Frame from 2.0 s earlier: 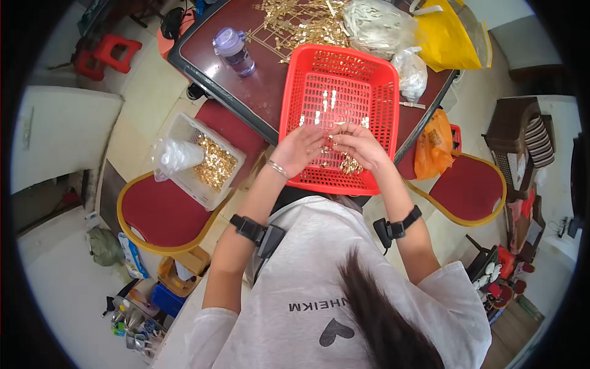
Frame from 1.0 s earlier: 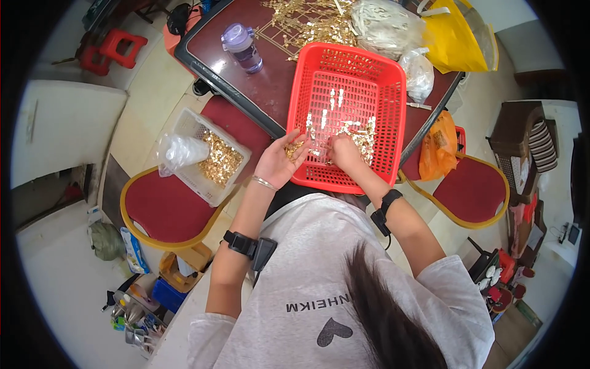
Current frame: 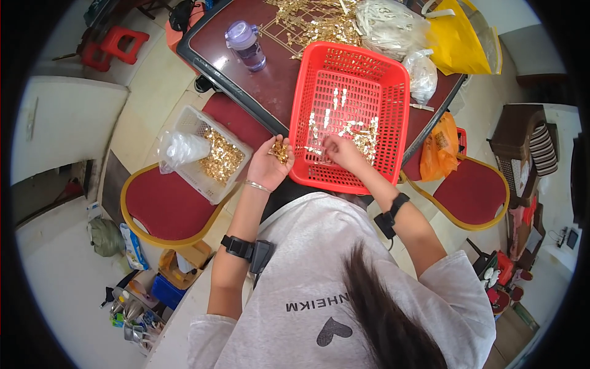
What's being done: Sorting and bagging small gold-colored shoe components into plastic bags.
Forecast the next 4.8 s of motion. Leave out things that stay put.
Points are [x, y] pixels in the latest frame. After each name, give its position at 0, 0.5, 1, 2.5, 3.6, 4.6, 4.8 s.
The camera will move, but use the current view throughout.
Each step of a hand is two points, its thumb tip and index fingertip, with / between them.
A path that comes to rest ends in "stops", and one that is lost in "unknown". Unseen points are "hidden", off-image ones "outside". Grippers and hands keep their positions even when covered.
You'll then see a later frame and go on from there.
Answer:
handful of small gold components: [278, 151] [281, 153] [295, 150] [290, 141] [278, 154] [224, 147] hidden
left hand: [274, 138]/[279, 139] [276, 141]/[281, 141] [289, 138]/[297, 135] [286, 125]/[294, 123] [272, 137]/[279, 135] [217, 150]/[225, 148] [255, 133]/[262, 127]
right hand: [327, 157]/[325, 149] [326, 160]/[324, 153] [334, 149]/[335, 143] [311, 132]/[307, 120] [294, 143]/[289, 135] [353, 152]/[358, 129] [346, 150]/[345, 138]

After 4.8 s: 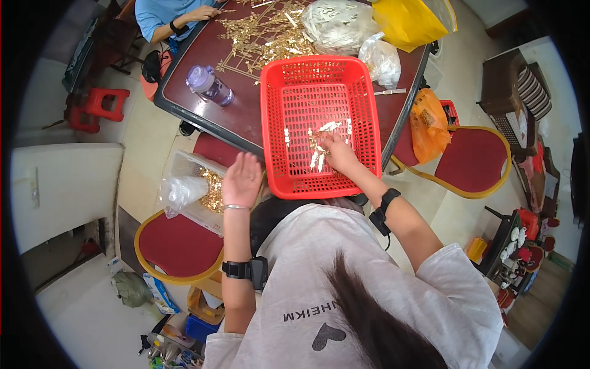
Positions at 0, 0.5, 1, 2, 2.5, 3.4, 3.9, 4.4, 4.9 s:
handful of small gold components: hidden [321, 146] [310, 152] [304, 161] [290, 171] [299, 161] [289, 165] [295, 159] [286, 167]
left hand: [236, 162]/[242, 155] [312, 134]/[328, 137] [304, 139]/[316, 138] [298, 146]/[304, 151] [286, 157]/[291, 162] [295, 146]/[303, 148] [284, 151]/[292, 151] [289, 142]/[297, 143] [281, 150]/[287, 150]
right hand: [330, 155]/[325, 143] [328, 148]/[322, 140] [338, 139]/[328, 137] [317, 142]/[317, 141] [327, 128]/[331, 121] [320, 127]/[325, 114] [313, 127]/[312, 118] [317, 137]/[316, 129] [332, 137]/[331, 136]

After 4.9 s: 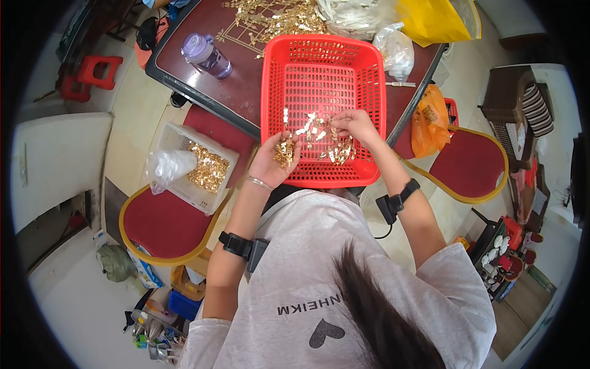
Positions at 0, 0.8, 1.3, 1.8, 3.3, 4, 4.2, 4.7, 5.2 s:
handful of small gold components: [284, 152] [271, 162] [285, 149] [283, 158] hidden hidden hidden hidden hidden
handful of small gold components: hidden hidden hidden hidden hidden hidden hidden [302, 134] [287, 140]
left hand: [280, 133]/[287, 134] [265, 143]/[273, 143] [279, 132]/[289, 130] [276, 139]/[283, 140] [183, 193]/[194, 191] [249, 132]/[260, 123] [298, 119]/[313, 116] [298, 119]/[310, 114] [281, 128]/[294, 120]
right hand: [335, 124]/[334, 122] [310, 130]/[309, 116] [314, 121]/[316, 122] [327, 138]/[327, 127] [348, 130]/[343, 119] [342, 131]/[341, 127] [347, 116]/[342, 112] [339, 126]/[340, 116] [341, 144]/[341, 136]

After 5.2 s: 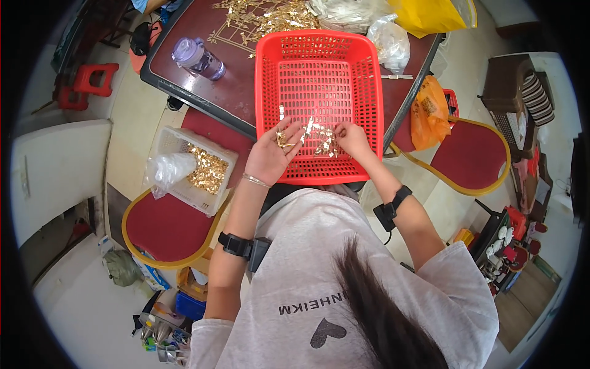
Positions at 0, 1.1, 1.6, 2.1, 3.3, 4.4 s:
handful of small gold components: [282, 139] [284, 150] [295, 141] [193, 180] hidden [306, 127]
small cluster of gold components: hidden hidden hidden hidden [378, 73] [351, 114]
left hand: [276, 127]/[289, 119] [278, 135]/[286, 134] [292, 124]/[298, 126] [187, 170]/[188, 169] [181, 157]/[185, 153] [304, 119]/[323, 114]
right hand: [339, 139]/[338, 132] [327, 131]/[330, 125] [324, 108]/[320, 99] [370, 52]/[370, 47] [384, 72]/[382, 65] [360, 120]/[355, 112]

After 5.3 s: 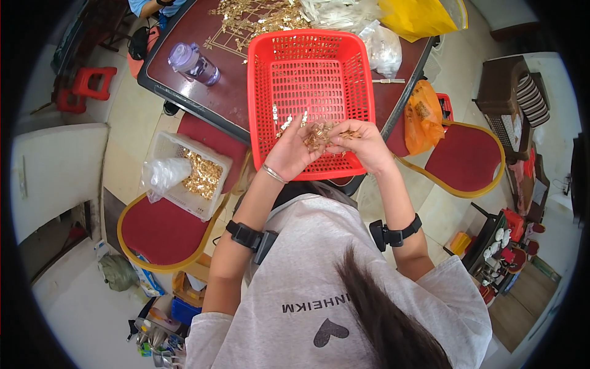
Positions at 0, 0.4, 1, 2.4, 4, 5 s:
handful of small gold components: [315, 137] [307, 137] [281, 142] [295, 142] [253, 153] [280, 137]
left hand: [301, 118]/[320, 120] [296, 122]/[308, 124] [281, 127]/[284, 131] [291, 124]/[301, 125] [247, 140]/[251, 141] [269, 125]/[278, 123]
right hand: [336, 137]/[332, 133] [328, 142]/[322, 140] [285, 166]/[274, 157] [323, 123]/[321, 116] [310, 130]/[297, 125] [294, 130]/[298, 124]

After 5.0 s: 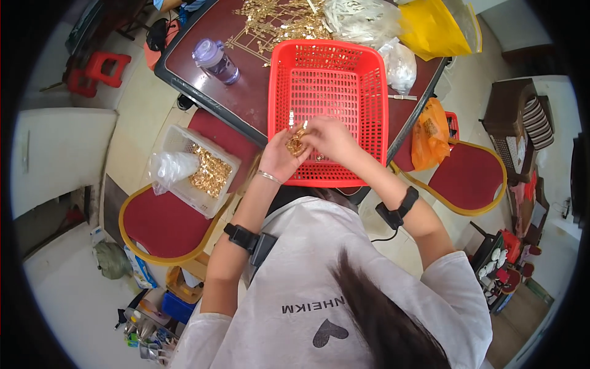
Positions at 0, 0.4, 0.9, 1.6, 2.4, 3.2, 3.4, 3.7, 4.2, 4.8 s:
handful of small gold components: [296, 143] [268, 157] [287, 146] [291, 146] [262, 161] [276, 153] [231, 186] hidden hidden hidden
left hand: [286, 130]/[295, 129] [264, 140]/[266, 145] [281, 132]/[284, 134] [286, 127]/[295, 128] [254, 145]/[257, 151] [269, 139]/[279, 138] [224, 172]/[229, 171] [184, 195]/[192, 194] [203, 157]/[206, 152] [237, 130]/[243, 127]
right hand: [309, 137]/[313, 131] [305, 135]/[298, 129] [319, 120]/[318, 116] [301, 133]/[302, 128] [299, 118]/[300, 113] [273, 160]/[265, 148] [264, 171]/[257, 163] [396, 83]/[394, 77] [381, 83]/[378, 77] [369, 84]/[370, 85]

